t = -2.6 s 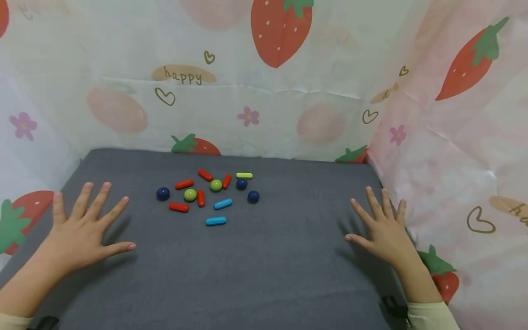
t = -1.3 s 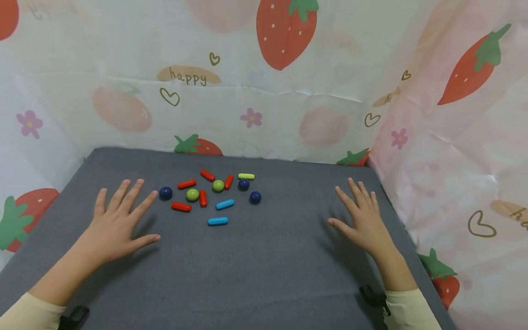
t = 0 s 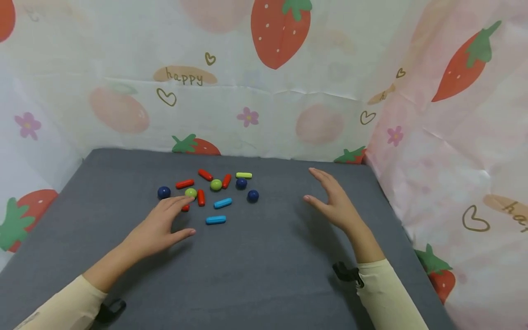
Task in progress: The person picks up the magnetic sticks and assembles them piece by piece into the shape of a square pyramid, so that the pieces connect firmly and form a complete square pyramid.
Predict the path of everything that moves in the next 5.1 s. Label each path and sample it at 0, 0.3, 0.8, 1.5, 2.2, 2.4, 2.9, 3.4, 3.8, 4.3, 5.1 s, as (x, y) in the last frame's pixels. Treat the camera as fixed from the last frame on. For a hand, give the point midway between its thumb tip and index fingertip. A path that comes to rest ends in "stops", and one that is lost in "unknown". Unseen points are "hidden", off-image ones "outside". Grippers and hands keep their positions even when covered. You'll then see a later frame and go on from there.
light blue magnetic stick: (216, 220) (216, 220) (216, 220) (216, 220) (216, 220) (216, 220) (216, 219) (220, 219) (225, 216) (233, 214) (252, 209)
dark blue magnetic ball: (252, 196) (252, 196) (252, 196) (252, 196) (252, 196) (252, 196) (252, 196) (253, 195) (252, 196) (254, 196) (275, 208)
left hand: (196, 212) (201, 212) (212, 212) (215, 212) (217, 215) (218, 215) (217, 217) (221, 218) (226, 215) (233, 213) (250, 208)
right hand: (301, 183) (293, 182) (278, 181) (263, 185) (256, 187) (254, 188) (251, 190) (250, 192) (249, 193) (251, 193) (269, 204)

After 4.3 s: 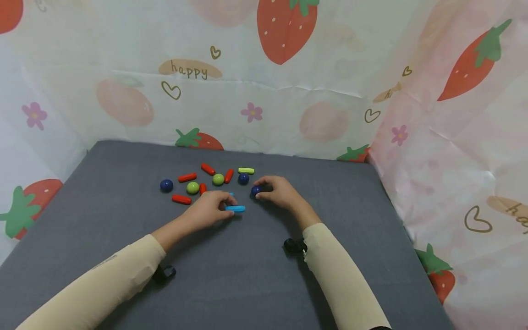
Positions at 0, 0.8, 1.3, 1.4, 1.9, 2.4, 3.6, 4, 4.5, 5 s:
light blue magnetic stick: (235, 209) (254, 204) (261, 207) stops
dark blue magnetic ball: (257, 192) (276, 204) (278, 210) stops
left hand: (235, 208) (252, 204) (260, 204) (260, 204) (262, 205) (259, 199) (246, 174) stops
right hand: (253, 189) (271, 200) (273, 204) stops

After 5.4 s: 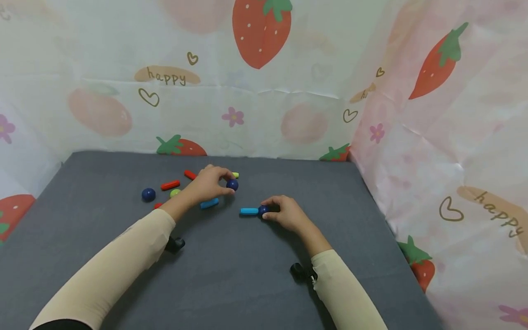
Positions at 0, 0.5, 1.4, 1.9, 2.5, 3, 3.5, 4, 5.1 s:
light blue magnetic stick: (249, 211) (250, 211) (249, 212) (251, 214) (253, 216) (256, 216) (257, 218) stops
dark blue magnetic ball: (263, 211) (264, 211) (264, 212) (266, 216) (266, 223) (264, 228) (260, 233) stops
dark blue magnetic ball: (233, 185) (231, 200) (234, 212) (236, 210) (241, 208) (249, 206) (254, 205) stops
left hand: (234, 185) (233, 200) (235, 209) (237, 208) (241, 204) (247, 202) (252, 201) stops
right hand: (259, 207) (259, 207) (259, 208) (261, 213) (260, 218) (262, 223) (259, 226) (260, 216) (255, 201)

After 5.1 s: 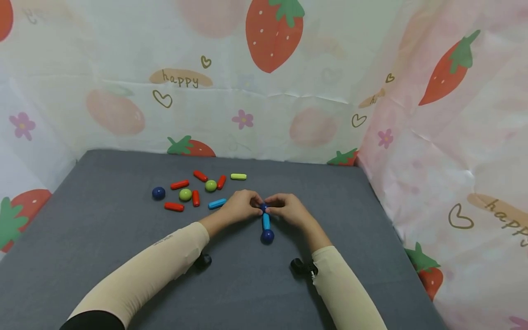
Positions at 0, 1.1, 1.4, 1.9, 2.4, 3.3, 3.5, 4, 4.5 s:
yellow-green magnetic stick: (238, 176) (238, 176) (238, 176) (238, 176) (239, 176) (239, 170) (240, 176) (247, 194) (248, 205)
left hand: (260, 205) (247, 179) (242, 174) (238, 172) (239, 175) (239, 172) (240, 178) (246, 194) (247, 204)

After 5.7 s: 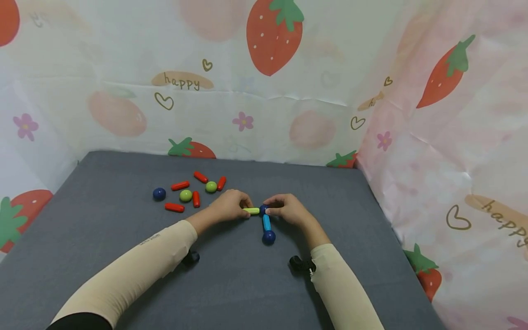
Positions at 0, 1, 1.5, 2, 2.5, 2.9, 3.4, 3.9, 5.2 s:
green magnetic ball: (211, 187) (211, 187) (211, 187) (211, 187) (211, 187) (211, 187) (210, 187) (210, 187) (233, 208)
left hand: (250, 210) (245, 203) (233, 184) (217, 179) (212, 182) (214, 184) (213, 185) (213, 185) (235, 206)

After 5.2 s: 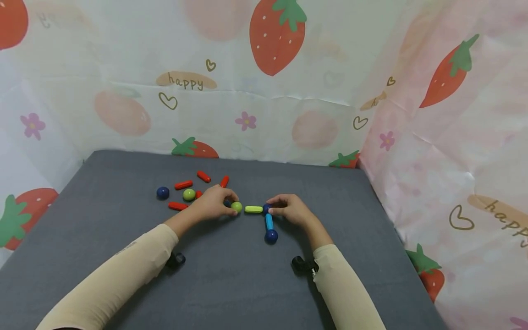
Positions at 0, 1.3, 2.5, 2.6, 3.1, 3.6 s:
light blue magnetic stick: (269, 222) (268, 233) (246, 241) stops
dark blue magnetic ball: (271, 237) (264, 247) (229, 243) stops
dark blue magnetic ball: (267, 209) (272, 219) (262, 240) (261, 240) (261, 244) (260, 244)
yellow-green magnetic stick: (253, 210) (259, 215) (259, 224) (260, 225) stops
green magnetic ball: (236, 207) (245, 212) (257, 212) stops
left hand: (237, 205) (246, 209) (256, 209) stops
right hand: (264, 204) (268, 215) (262, 232) (261, 233) (265, 217) (260, 209)

